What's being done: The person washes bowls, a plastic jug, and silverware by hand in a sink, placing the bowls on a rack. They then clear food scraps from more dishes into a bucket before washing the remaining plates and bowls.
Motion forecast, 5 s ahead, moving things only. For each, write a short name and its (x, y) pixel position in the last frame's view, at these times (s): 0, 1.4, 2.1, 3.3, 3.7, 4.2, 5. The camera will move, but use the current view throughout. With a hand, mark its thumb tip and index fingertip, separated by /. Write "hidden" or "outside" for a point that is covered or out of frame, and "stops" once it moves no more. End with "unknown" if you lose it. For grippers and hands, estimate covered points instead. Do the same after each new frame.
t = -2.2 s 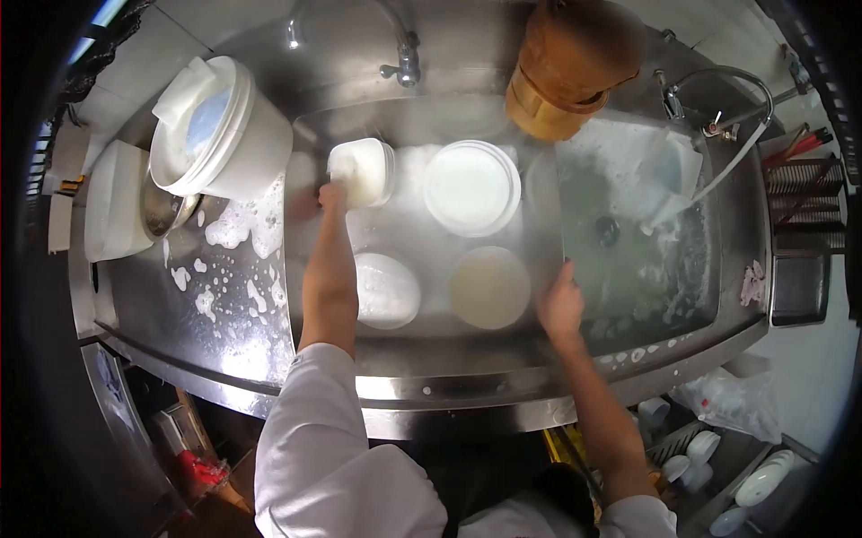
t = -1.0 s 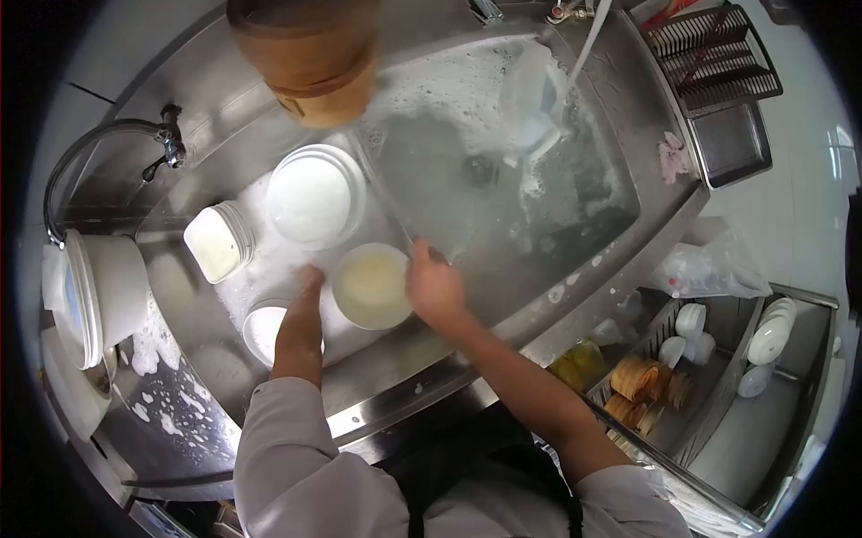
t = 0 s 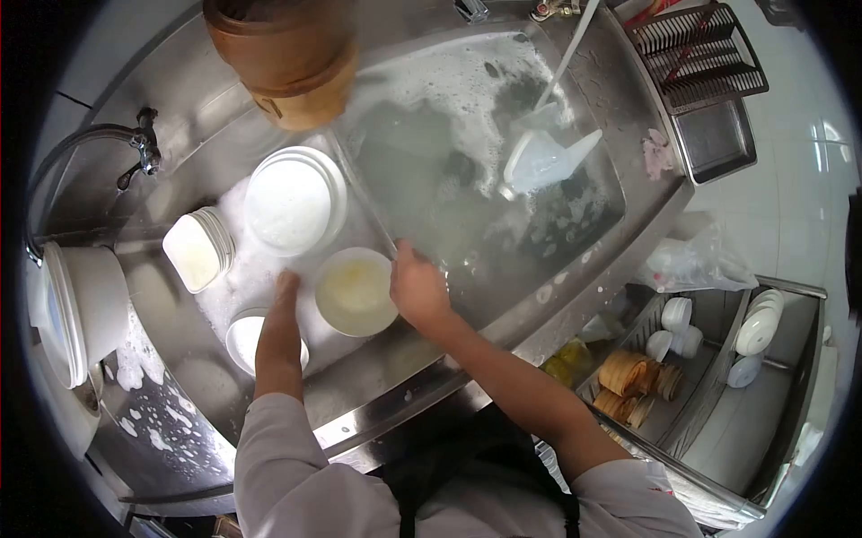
translucent cut plastic jug: (545, 161) (545, 161) (545, 144) (293, 259) (205, 308) (418, 53) (432, 88)
left hand: (297, 277)/(292, 276) (302, 302)/(300, 293) (379, 378)/(367, 366) (268, 455)/(255, 449) (336, 530)/(330, 526) outside/(405, 534) (304, 512)/(295, 505)
right hand: (399, 275)/(404, 253) (570, 195)/(538, 200) (544, 175)/(544, 181) (358, 491)/(374, 486) (262, 515)/(272, 499) (503, 250)/(509, 241) (564, 235)/(578, 224)

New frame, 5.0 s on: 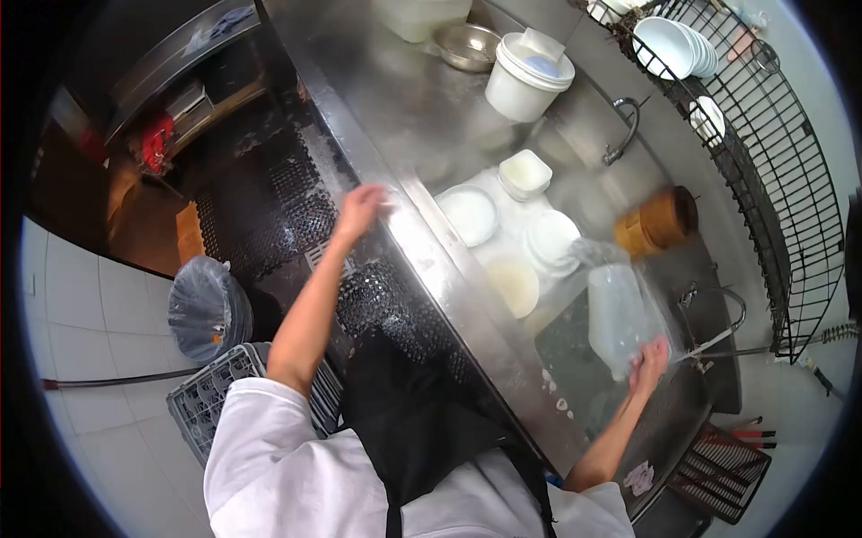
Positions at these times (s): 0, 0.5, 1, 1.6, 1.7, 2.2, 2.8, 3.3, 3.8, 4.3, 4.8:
translucent cut plastic jug: (621, 320) (506, 141) (609, 418) (622, 290) (632, 230) (635, 404) (632, 309) (654, 197) (592, 396) (575, 298) (441, 168)
left hand: (378, 194)/(384, 190) (427, 165)/(424, 154) (366, 125)/(358, 113) (436, 222)/(428, 201) (434, 222)/(429, 203) (432, 221)/(428, 204) (431, 220)/(428, 206) (428, 218)/(426, 209) (434, 222)/(429, 212) (489, 269)/(495, 258) (415, 156)/(419, 153)
right hand: (643, 347)/(653, 346) (564, 155)/(562, 166) (626, 391)/(636, 392) (656, 274)/(662, 273) (668, 212)/(671, 217) (652, 380)/(663, 377) (654, 322)/(664, 325) (694, 205)/(689, 208) (606, 376)/(614, 373) (609, 326)/(621, 329) (512, 136)/(520, 143)

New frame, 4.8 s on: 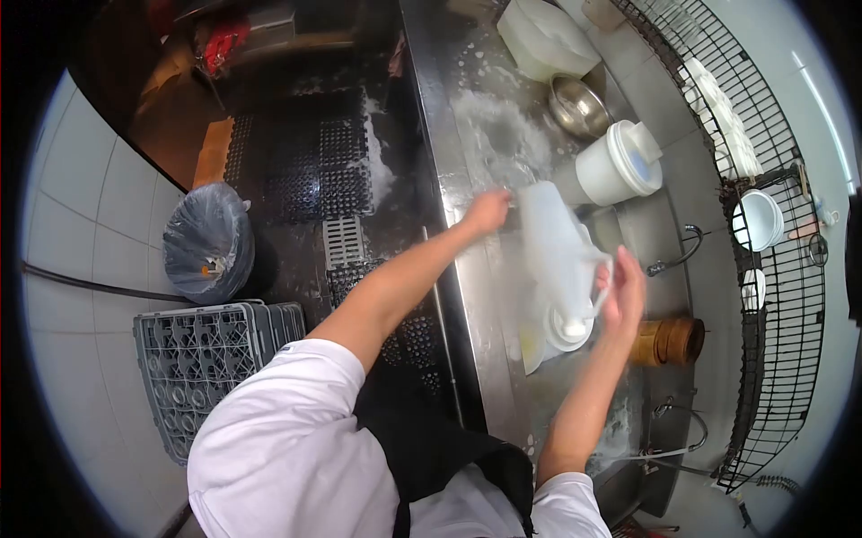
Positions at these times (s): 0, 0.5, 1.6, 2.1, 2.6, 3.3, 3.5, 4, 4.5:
translucent cut plastic jug: (560, 256) (573, 486) (598, 278) (563, 460) (561, 430) outside outside (398, 521) outside
left hand: (506, 203)/(510, 201) (494, 229)/(490, 215) (497, 274)/(493, 266) (518, 315)/(516, 289) (516, 359)/(521, 350) (493, 458)/(531, 461) stops
right hand: (621, 249)/(622, 257) (590, 472)/(600, 470) (637, 299)/(631, 288) (579, 458)/(591, 457) (557, 447)/(553, 443) outside outside (390, 533)/(388, 531) outside

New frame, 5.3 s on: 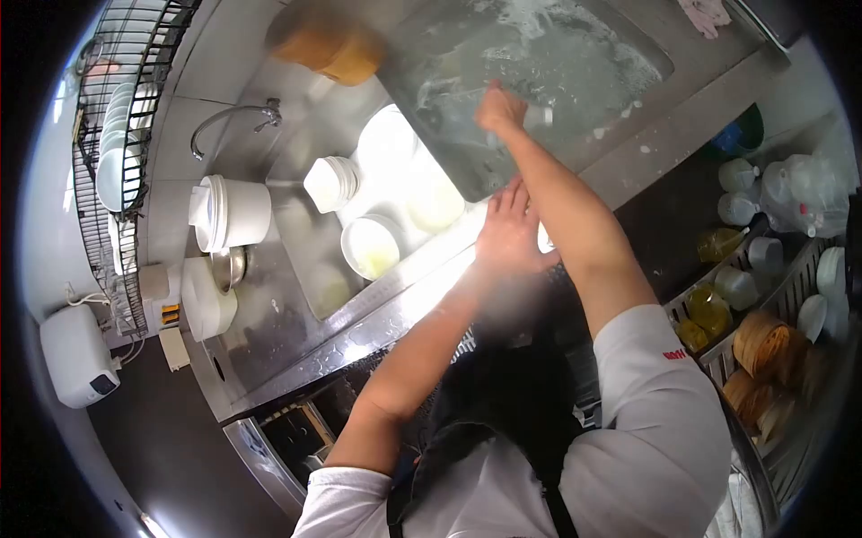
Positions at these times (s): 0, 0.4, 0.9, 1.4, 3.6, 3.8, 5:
translucent cut plastic jug: (496, 118) (486, 60) (731, 237) (636, 227) hidden (728, 271) (597, 255)
left hand: (557, 248)/(546, 187) (559, 248)/(545, 188) (561, 246)/(555, 191) (564, 249)/(549, 181) (566, 248)/(552, 189) (576, 234)/(575, 209) (508, 203)/(503, 198)
right hand: (486, 109)/(492, 90) (547, 63)/(544, 37) (768, 256)/(777, 234) (643, 232)/(651, 217) (765, 178)/(770, 145) (751, 284)/(762, 274) (611, 259)/(615, 262)

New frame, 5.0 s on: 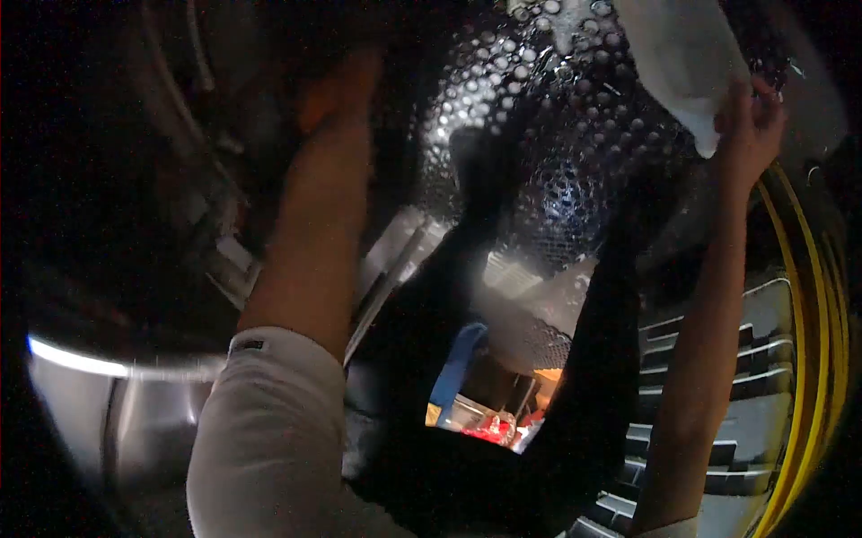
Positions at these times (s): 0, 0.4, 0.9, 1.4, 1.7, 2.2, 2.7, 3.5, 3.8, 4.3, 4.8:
translucent cut plastic jug: (684, 65) (655, 54) (639, 94) (674, 149) (699, 221) (719, 330) (615, 473) hidden hidden hidden hidden
brush with green and black handle: hidden hidden hidden (566, 22) (744, 53) hidden hidden hidden hidden hidden hidden
left hand: (375, 52)/(362, 49) (374, 13)/(363, 8) outside outside (760, 65)/(741, 45) unknown
right hand: (739, 77)/(749, 80) (720, 93)/(721, 93) (703, 108)/(706, 100) (714, 189)/(711, 190) (734, 268)/(726, 265) (740, 376)/(734, 362) (686, 477)/(679, 467) unknown

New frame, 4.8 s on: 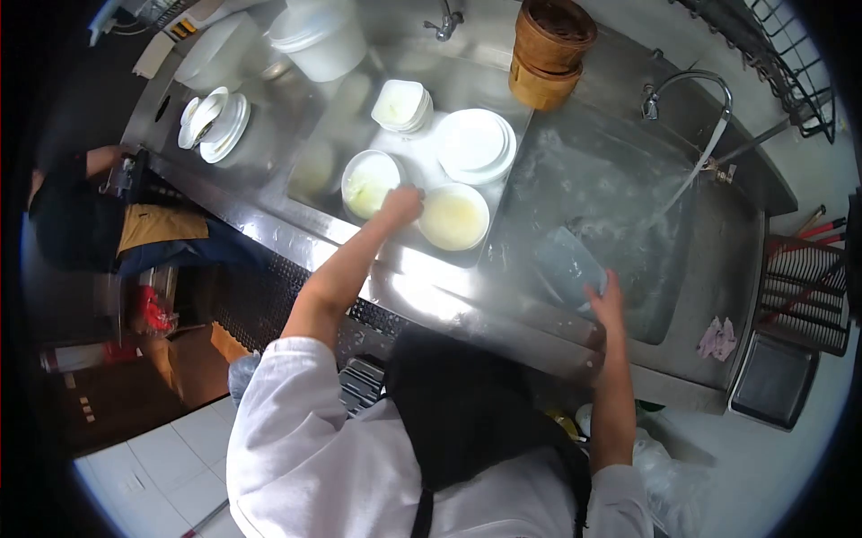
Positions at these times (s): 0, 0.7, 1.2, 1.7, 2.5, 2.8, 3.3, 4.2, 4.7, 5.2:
translucent cut plastic jug: (571, 269) (566, 247) (572, 253) (572, 252) (574, 253) (570, 250) (560, 248) (601, 293) (571, 280) hidden
left hand: (417, 204)/(418, 199) (415, 174)/(410, 171) (432, 180)/(429, 182) (432, 178)/(430, 181) (433, 184)/(432, 184) (440, 182)/(437, 176) (487, 187)/(479, 185) (281, 271)/(286, 276) (237, 390)/(241, 391) (246, 410)/(251, 410)
right hand: (591, 285)/(609, 266) (586, 286)/(612, 272) (591, 290)/(612, 279) (591, 288)/(611, 278) (589, 290)/(611, 279) (586, 291)/(610, 278) (591, 259)/(603, 244) (623, 261)/(647, 256) (452, 200)/(466, 188) (334, 148)/(340, 143)

